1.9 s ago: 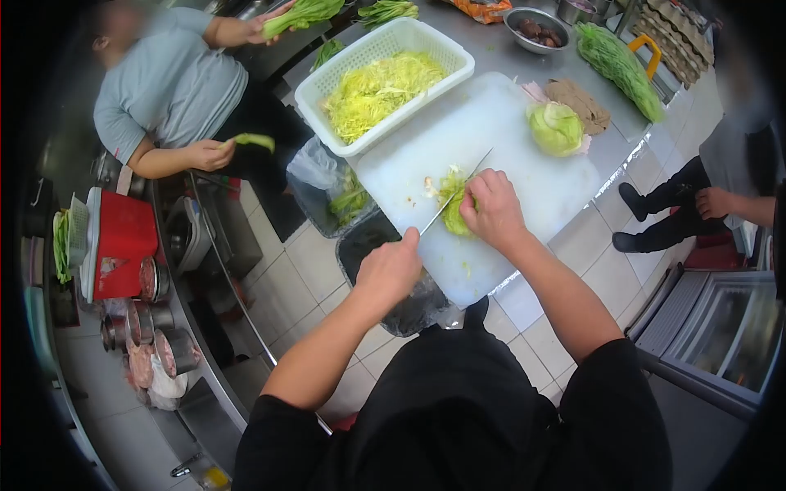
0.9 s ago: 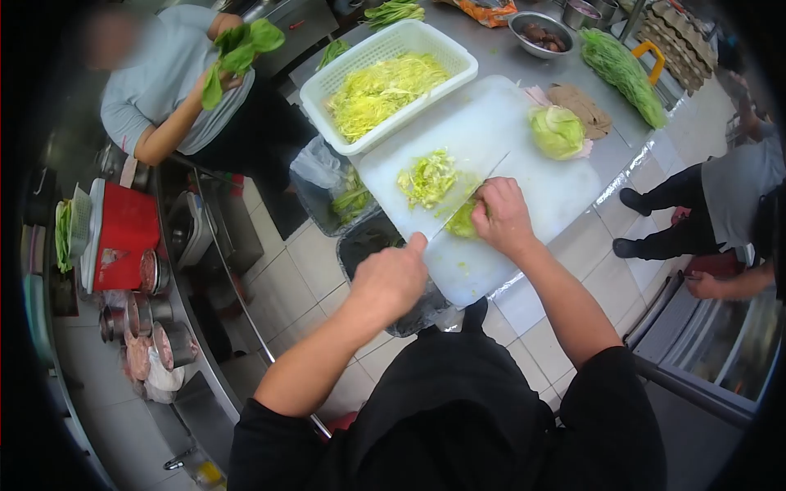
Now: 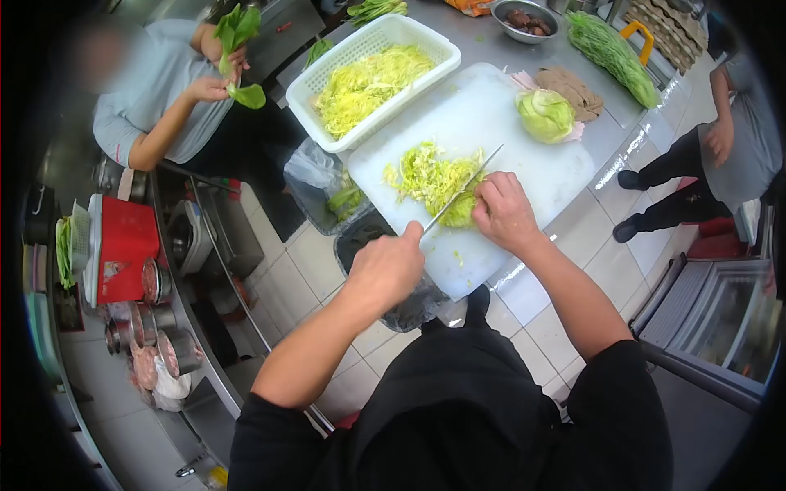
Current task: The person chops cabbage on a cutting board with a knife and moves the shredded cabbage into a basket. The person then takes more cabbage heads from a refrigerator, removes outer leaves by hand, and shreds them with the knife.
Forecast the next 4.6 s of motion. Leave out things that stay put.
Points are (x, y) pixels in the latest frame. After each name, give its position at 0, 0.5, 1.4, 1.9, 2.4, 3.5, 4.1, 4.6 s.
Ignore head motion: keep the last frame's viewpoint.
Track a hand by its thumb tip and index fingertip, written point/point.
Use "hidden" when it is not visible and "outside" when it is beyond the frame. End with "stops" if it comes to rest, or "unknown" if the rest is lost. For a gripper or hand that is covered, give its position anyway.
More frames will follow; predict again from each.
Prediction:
chef's knife with orange handle: (450, 203) (459, 203) (463, 210) (466, 206) (469, 214) (474, 224) (474, 231) (476, 233)
cabbage piece: (462, 206) (466, 208) (470, 214) (472, 214) (479, 213) (488, 213) (488, 221) (491, 226)
left hand: (412, 251)/(407, 242) (420, 254)/(414, 246) (428, 254)/(423, 245) (429, 256)/(425, 244) (435, 267)/(431, 254) (441, 277)/(435, 264) (446, 275)/(439, 264) (449, 274)/(441, 267)
right hand: (483, 200)/(481, 194) (481, 200)/(482, 195) (484, 206)/(486, 201) (484, 212)/(486, 205) (491, 218)/(493, 211) (497, 219)/(499, 212) (501, 222)/(503, 215) (505, 223)/(507, 220)

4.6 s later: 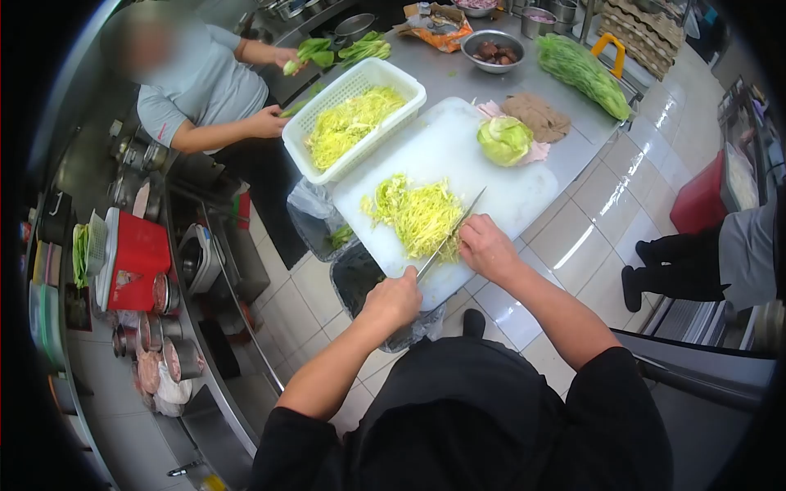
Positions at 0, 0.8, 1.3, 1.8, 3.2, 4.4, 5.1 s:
chef's knife with orange handle: (437, 252) (438, 252) (433, 245) (391, 235) (346, 218) (360, 244) (390, 185)
cabbage piece: (451, 245) (454, 248) (453, 245) (418, 217) hidden hidden hidden
left hand: (411, 289)/(407, 283) (414, 286)/(403, 282) (403, 282)/(392, 279) (365, 265)/(360, 263) (328, 259)/(325, 241) (346, 271)/(350, 281) (376, 216)/(371, 204)
right hand: (464, 243)/(465, 239) (467, 248)/(469, 244) (471, 247)/(472, 239) (408, 236)/(430, 192) (429, 177)/(425, 159) (365, 160)/(367, 159) (489, 140)/(512, 125)

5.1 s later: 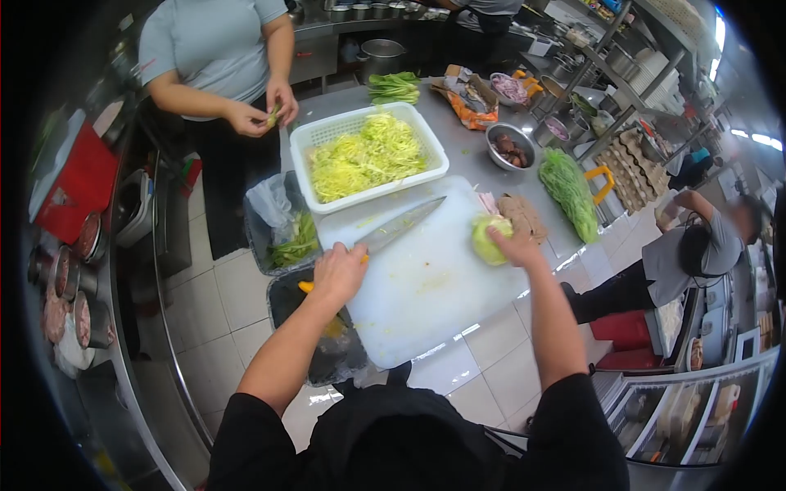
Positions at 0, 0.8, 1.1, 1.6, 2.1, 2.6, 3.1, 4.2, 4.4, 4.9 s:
chef's knife with orange handle: (381, 238) (373, 233) (373, 233) (373, 233) (373, 233) (373, 233) (373, 233) (373, 233) (373, 233) (372, 255)
small cabbage head: (491, 239) (426, 280) (420, 282) (413, 287) (409, 272) (418, 280) (405, 268) (413, 275) stops
left hand: (363, 266)/(361, 252) (426, 285)/(423, 264) (422, 278)/(416, 281) (406, 279)/(401, 294) (361, 326)/(341, 293) (413, 278)/(413, 289) (419, 291)/(412, 263) (428, 321)/(409, 283) (391, 300)/(385, 270) (355, 288)/(352, 279)
right hand: (487, 234)/(506, 225) (422, 303)/(423, 253) (423, 301)/(418, 264) (418, 286)/(425, 272) (403, 282)/(424, 264) (409, 294)/(428, 253) (408, 298)/(409, 263) (420, 288)/(423, 250) (417, 287)/(423, 266) (423, 282)/(419, 268)

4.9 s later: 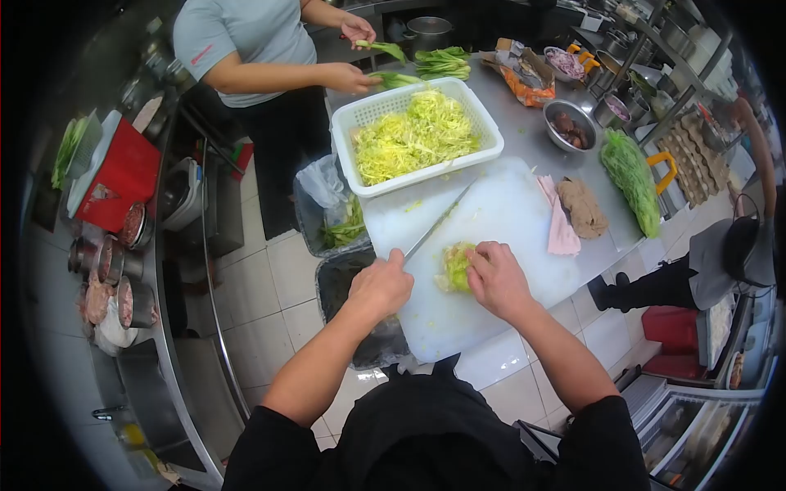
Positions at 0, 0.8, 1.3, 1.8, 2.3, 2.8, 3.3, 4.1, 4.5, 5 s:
chef's knife with orange handle: (420, 242) (435, 272) (440, 274) (423, 265) (432, 267) (448, 278) (452, 278) (458, 281) stops
left hand: (399, 277)/(397, 267) (407, 311)/(403, 302) (408, 315)/(407, 307) (393, 309)/(391, 301) (401, 311)/(398, 302) (417, 318)/(416, 309) (422, 318)/(420, 307) (427, 317)/(425, 307) (430, 317)/(427, 308) (434, 325)/(429, 316)
right hand: (472, 274)/(469, 258) (458, 270)/(459, 264) (463, 268)/(465, 260) (466, 272)/(471, 262) (474, 277)/(472, 266) (474, 275)/(472, 266) (475, 276)/(475, 268) (481, 280)/(482, 273) (483, 285)/(483, 274) (482, 285)/(484, 279)

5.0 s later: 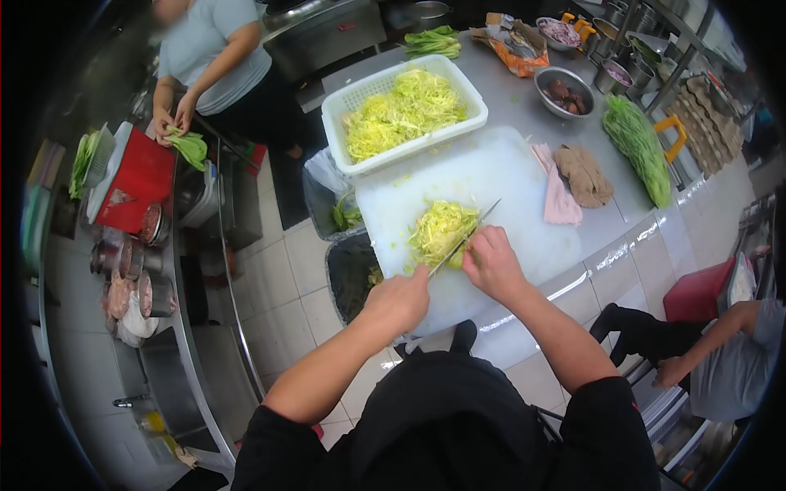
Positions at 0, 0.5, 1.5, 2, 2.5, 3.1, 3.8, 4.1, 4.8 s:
chef's knife with orange handle: (450, 254) (455, 254) (457, 265) (443, 251) (453, 266) (458, 276) (467, 278) (416, 238) (410, 245)
small cabbage head: (456, 243) (460, 248) (465, 249) (468, 255) (467, 252) (472, 250) (475, 252) (469, 250) (446, 206)
left hand: (417, 295)/(414, 287) (422, 287)/(418, 282) (426, 301)/(420, 295) (417, 289)/(410, 284) (421, 304)/(417, 299) (425, 312)/(422, 306) (428, 312)/(426, 309) (374, 279)/(368, 275) (405, 273)/(401, 272)
right hand: (470, 256)/(470, 249) (474, 258)/(474, 251) (477, 260)/(479, 256) (474, 262)/(473, 252) (475, 262)/(477, 256) (482, 268)/(484, 264) (494, 274)/(498, 270) (497, 286)/(515, 257) (441, 197)/(453, 179)

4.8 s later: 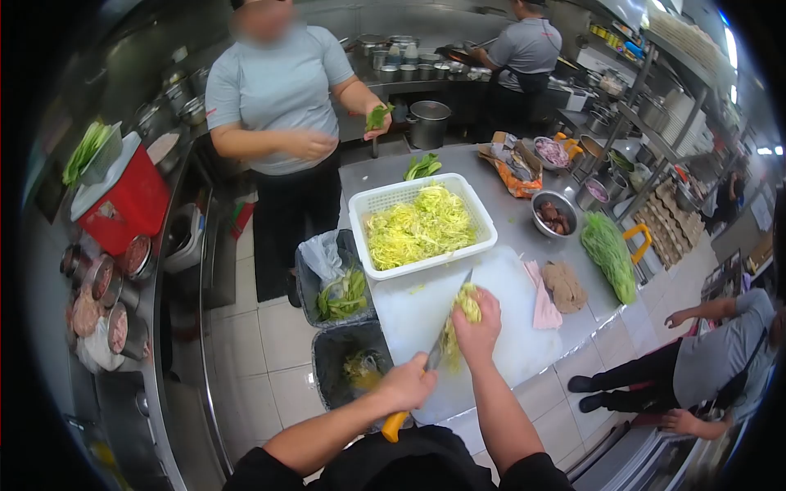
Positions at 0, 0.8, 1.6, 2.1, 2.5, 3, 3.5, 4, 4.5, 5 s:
chef's knife with orange handle: (437, 349) (376, 339) (412, 341) (424, 306) (362, 342) (407, 372) (439, 358) (410, 382) hidden hidden
left hand: (434, 372)/(425, 370) (354, 364)/(351, 356) (382, 364)/(387, 347) (398, 335)/(400, 318) (345, 360)/(343, 366) (398, 391)/(391, 385) (433, 381)/(436, 361) (318, 457)/(309, 451) outside outside
right hand: (460, 309)/(471, 295) (485, 249)/(489, 244) (504, 274)/(515, 263) (429, 387)/(479, 337) (417, 359)/(463, 327) (424, 298)/(459, 272) (426, 240)/(434, 234) (374, 205)/(381, 193) (169, 457)/(179, 452) outside/(164, 485)

